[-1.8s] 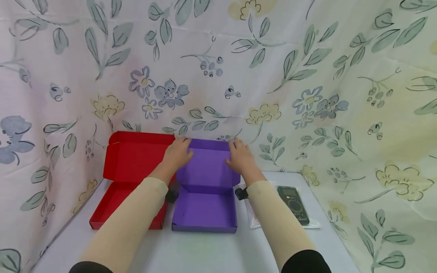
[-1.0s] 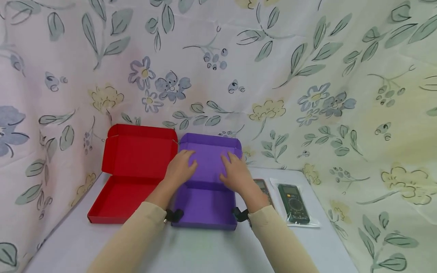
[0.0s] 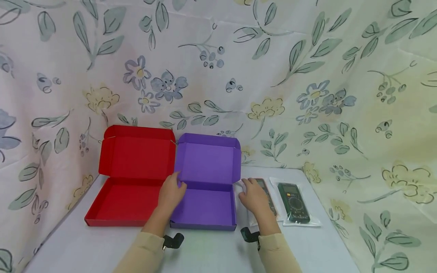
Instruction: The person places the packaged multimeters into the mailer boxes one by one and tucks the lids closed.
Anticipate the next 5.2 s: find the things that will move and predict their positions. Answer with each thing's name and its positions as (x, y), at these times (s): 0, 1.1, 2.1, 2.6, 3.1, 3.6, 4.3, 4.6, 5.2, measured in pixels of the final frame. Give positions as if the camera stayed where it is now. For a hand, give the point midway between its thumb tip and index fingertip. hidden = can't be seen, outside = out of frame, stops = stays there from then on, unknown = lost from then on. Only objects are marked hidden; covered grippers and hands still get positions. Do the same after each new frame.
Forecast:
orange multimeter in plastic bag: (266, 196) (266, 196) (258, 195) (256, 198) (259, 199) (259, 199) (255, 199) (247, 200) (234, 201)
left hand: (179, 178) (177, 197) stops
right hand: (243, 187) (263, 203) (262, 206) (261, 209) (263, 210) (265, 209) (264, 205) (258, 205) (248, 206)

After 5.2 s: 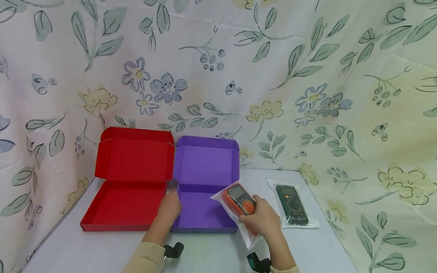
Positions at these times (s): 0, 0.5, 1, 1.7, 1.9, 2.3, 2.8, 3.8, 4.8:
orange multimeter in plastic bag: (242, 206) (233, 208) (223, 208) (214, 206) (213, 206) (210, 205) (207, 204) (202, 203) (202, 205)
right hand: (248, 208) (239, 210) (229, 209) (219, 207) (218, 206) (214, 206) (210, 206) (204, 206) (205, 208)

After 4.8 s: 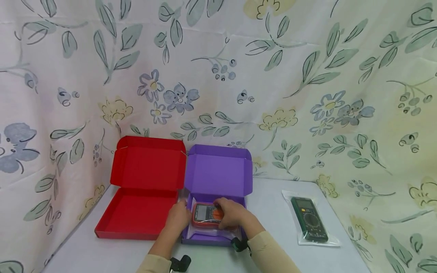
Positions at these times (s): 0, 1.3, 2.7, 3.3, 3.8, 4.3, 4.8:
purple mailer box: (217, 197) (221, 199) (222, 200) (222, 199) (222, 203) (222, 210) (221, 217)
orange multimeter in plastic bag: (213, 215) (221, 217) stops
left hand: (186, 210) (190, 211) (198, 182) (195, 184) (191, 187) (190, 191) (192, 195)
right hand: (216, 218) (223, 221) (245, 186) (247, 190) (251, 191) (256, 193) (254, 200)

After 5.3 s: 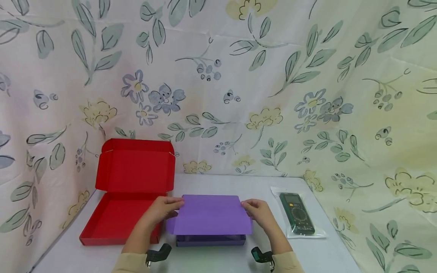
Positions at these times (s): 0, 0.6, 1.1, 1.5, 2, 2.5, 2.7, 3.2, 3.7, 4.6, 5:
left hand: (182, 204) (182, 208) (181, 211) (180, 211) (180, 214) (176, 229) (176, 237) (177, 245) (179, 245) (176, 242) (181, 243)
right hand: (241, 205) (239, 212) (239, 215) (239, 217) (240, 218) (244, 231) (245, 238) (243, 242) (243, 242) (243, 240) (238, 241)

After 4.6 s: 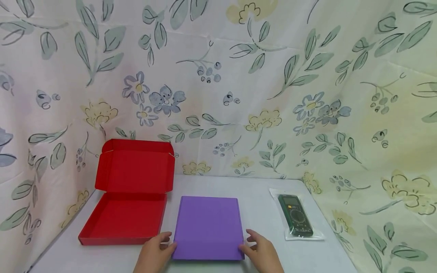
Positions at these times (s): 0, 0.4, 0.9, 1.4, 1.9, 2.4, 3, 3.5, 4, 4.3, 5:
purple mailer box: (209, 227) (209, 227) (209, 225) (208, 222) (210, 221) (225, 214) (244, 203) (249, 193) (250, 188) stops
left hand: (175, 242) (179, 244) (180, 244) (181, 242) (181, 239) (200, 229) (221, 214) (228, 209) (232, 204) stops
right hand: (241, 241) (237, 242) (236, 244) (236, 243) (238, 242) (254, 233) (271, 217) (275, 203) (275, 196) (277, 197) (293, 214)

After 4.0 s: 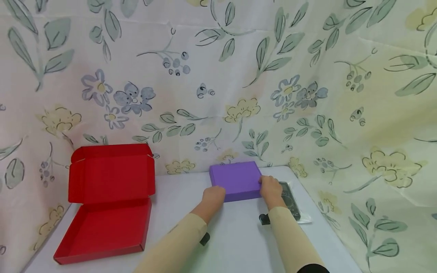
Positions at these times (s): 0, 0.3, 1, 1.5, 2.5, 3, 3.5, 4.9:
left hand: (219, 199) (220, 200) (220, 200) (222, 197) (181, 205) (163, 207) (144, 210) (66, 227)
right hand: (262, 187) (264, 187) (281, 203) stops

